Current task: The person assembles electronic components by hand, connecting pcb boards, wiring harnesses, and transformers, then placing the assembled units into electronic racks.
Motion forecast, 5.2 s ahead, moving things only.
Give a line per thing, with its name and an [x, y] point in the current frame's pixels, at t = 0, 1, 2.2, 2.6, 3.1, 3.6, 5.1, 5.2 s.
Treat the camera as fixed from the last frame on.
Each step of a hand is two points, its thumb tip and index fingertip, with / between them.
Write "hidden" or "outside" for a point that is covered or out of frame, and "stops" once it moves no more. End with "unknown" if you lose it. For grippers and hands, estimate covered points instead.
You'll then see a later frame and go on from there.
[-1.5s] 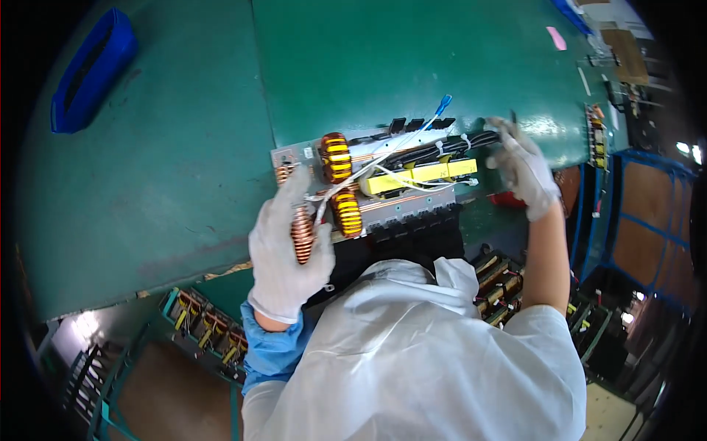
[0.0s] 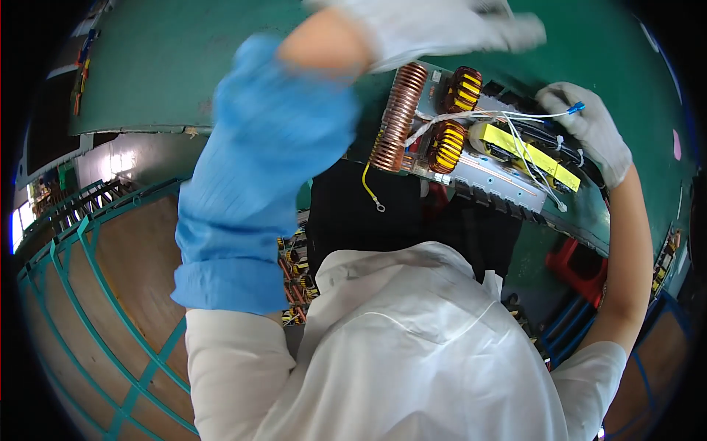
circuit board with coils, transformers and wires: [477, 143] [472, 150] [471, 132] [468, 129] [466, 131] [468, 141] [496, 150] [497, 153]
utility knife with cream handle: hidden [599, 246] [616, 273] [620, 265] [619, 254] [621, 246] [620, 184] [621, 185]
left hand: [523, 54]/[490, 38] [340, 81]/[365, 64] [248, 107]/[302, 94] [249, 111]/[306, 95] [286, 104]/[314, 94] [337, 101]/[342, 79] [369, 101]/[395, 77] [375, 99]/[394, 80]
right hand: [550, 102]/[548, 96] [596, 224]/[592, 214] [620, 259]/[608, 237] [622, 248]/[610, 230] [621, 233]/[610, 224] [620, 221]/[614, 210] [621, 171]/[605, 146] [621, 172]/[606, 147]

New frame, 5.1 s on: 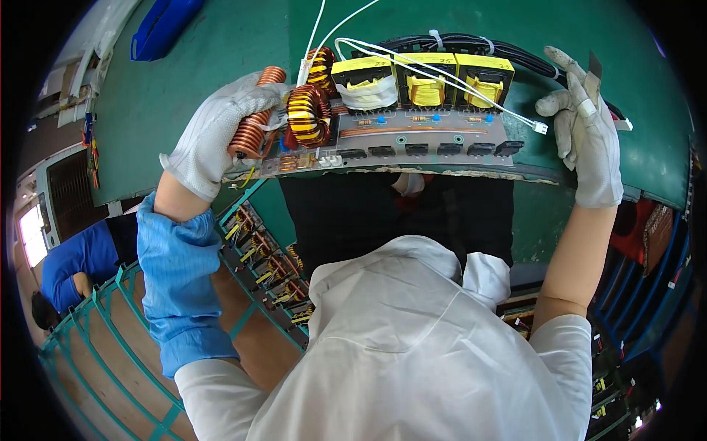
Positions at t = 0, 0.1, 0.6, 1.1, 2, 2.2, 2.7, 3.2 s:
circuit board with coils, transformers and wires: [376, 116] [377, 118] [377, 114] [367, 102] [360, 131] [362, 136] [359, 142] [364, 130]
utility knife with cream handle: [590, 94] [591, 93] [585, 85] [633, 215] [607, 223] [605, 226] [602, 230] [621, 223]
left hand: [264, 124]/[280, 95] [266, 121]/[282, 97] [265, 126]/[281, 89] [276, 134]/[238, 93] [292, 162]/[238, 122] [293, 164]/[238, 126] [294, 162]/[233, 132] [279, 156]/[243, 110]
right hand: [578, 74]/[553, 57] [580, 75]/[555, 58] [582, 63]/[554, 49] [657, 201]/[620, 133] [646, 211]/[615, 167] [645, 214]/[616, 174] [637, 214]/[609, 173] [637, 190]/[615, 164]

